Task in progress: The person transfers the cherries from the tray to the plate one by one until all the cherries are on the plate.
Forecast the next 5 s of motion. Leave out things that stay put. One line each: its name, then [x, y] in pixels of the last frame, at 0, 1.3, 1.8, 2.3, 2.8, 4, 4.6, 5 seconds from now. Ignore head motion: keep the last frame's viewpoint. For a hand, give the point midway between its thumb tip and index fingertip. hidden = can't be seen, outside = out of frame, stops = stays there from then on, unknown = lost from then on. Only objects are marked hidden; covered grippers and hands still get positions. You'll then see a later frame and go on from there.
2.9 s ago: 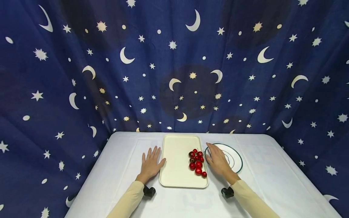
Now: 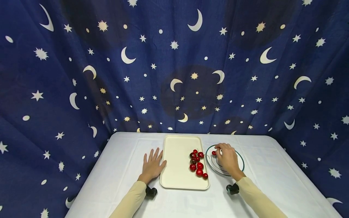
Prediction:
small red cherry: [214, 153] hidden hidden [222, 153] stops
large red cherry: [201, 155] [201, 155] [201, 155] [201, 155] [200, 155] [210, 151] [214, 153] [217, 152]
right hand: [223, 150] [226, 148] [213, 152] [210, 156] [211, 157] [221, 151] [225, 152] [223, 149]

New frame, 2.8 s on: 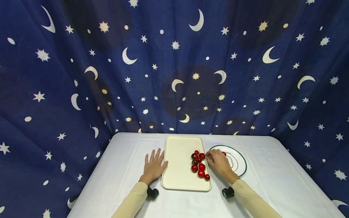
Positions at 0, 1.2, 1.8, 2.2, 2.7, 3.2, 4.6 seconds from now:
large red cherry: [202, 156] [212, 152] [215, 154] [218, 153] stops
right hand: [213, 158] [223, 152] [227, 153] [225, 150] [213, 150] [206, 149] [206, 151]

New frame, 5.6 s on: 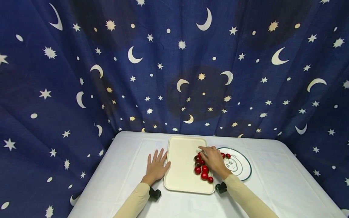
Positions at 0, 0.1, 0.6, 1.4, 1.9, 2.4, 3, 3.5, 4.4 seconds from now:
large deep red cherry: [197, 159] [197, 159] [197, 159] [199, 157] [203, 151] [212, 148] [217, 152] [219, 162] hidden
right hand: [206, 151] [205, 152] [207, 154] [210, 152] [213, 147] [223, 142] [231, 148] [229, 148] [211, 154]

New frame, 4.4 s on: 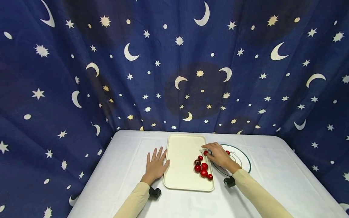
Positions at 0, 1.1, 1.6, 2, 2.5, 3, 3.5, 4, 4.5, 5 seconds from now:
small red cherry: [206, 153] [207, 150] [214, 148] [225, 146] [228, 149] [227, 151] [227, 153] stops
right hand: [211, 151] [212, 152] [218, 149] [229, 145] [233, 150] [232, 152] [223, 148] [208, 151] [206, 153] [206, 154]

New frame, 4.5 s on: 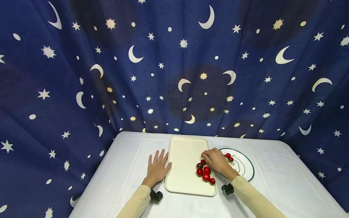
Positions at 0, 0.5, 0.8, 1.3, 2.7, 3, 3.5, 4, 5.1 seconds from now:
small red cherry: [203, 162] [203, 162] [203, 162] [203, 161] [203, 160] [204, 160] [203, 157] [208, 149] [218, 153]
right hand: [209, 156] [209, 157] [209, 158] [209, 158] [212, 158] [213, 160] [213, 158] [218, 151] [228, 153]

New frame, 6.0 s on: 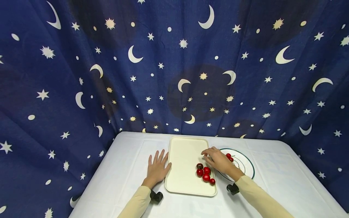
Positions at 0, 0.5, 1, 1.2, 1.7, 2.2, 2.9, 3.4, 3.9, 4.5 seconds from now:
dark maroon cherry: [200, 167] [200, 167] [199, 165] [199, 164] [199, 164] [206, 154] [220, 152] [220, 156] hidden hidden
right hand: [209, 156] [203, 165] [203, 166] [203, 166] [203, 165] [211, 154] [225, 153] [224, 157] [219, 155] [207, 163]

